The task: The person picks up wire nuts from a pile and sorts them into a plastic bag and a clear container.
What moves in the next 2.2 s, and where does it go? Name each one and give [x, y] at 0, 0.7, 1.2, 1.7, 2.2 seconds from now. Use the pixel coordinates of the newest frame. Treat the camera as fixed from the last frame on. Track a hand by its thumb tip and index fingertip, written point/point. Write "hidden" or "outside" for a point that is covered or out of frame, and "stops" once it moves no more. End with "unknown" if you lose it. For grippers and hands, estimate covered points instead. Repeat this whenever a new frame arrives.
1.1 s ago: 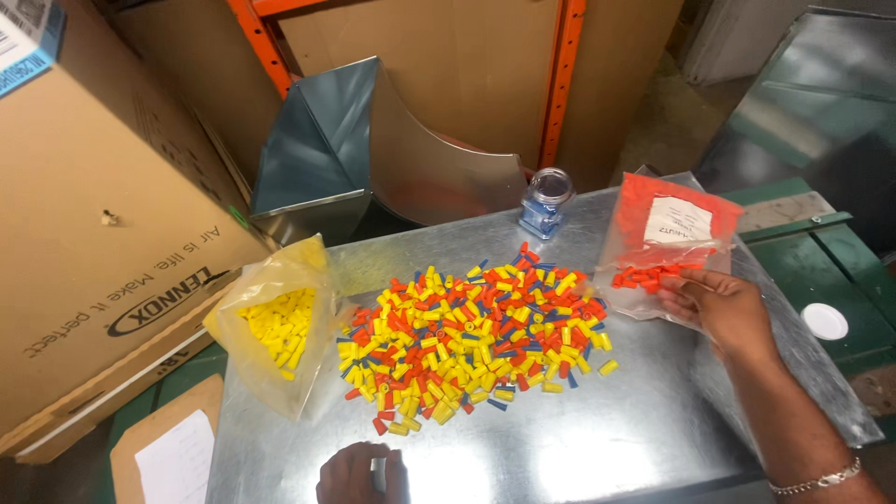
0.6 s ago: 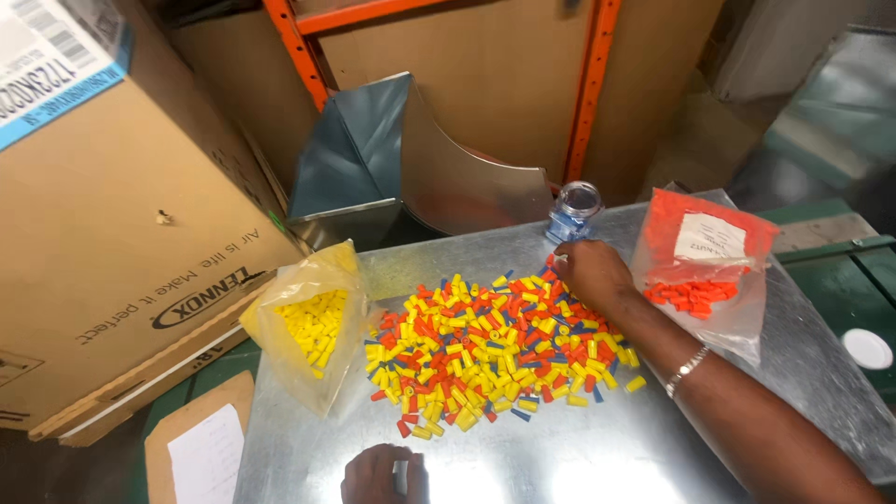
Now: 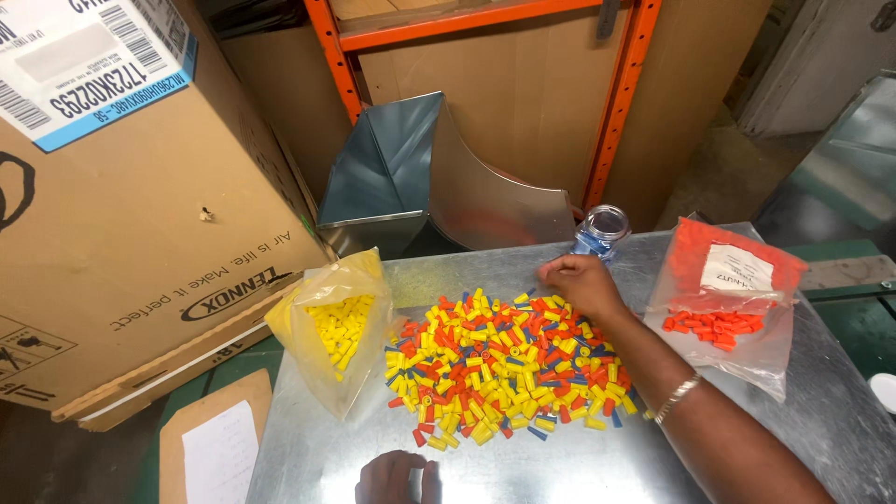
red wire nut: [584, 290] [584, 290] [584, 290] [581, 286] [561, 290]
right hand: [550, 274]/[544, 274] [723, 345]/[716, 333] [642, 313]/[636, 304] [583, 291]/[581, 284] [567, 289]/[561, 288]

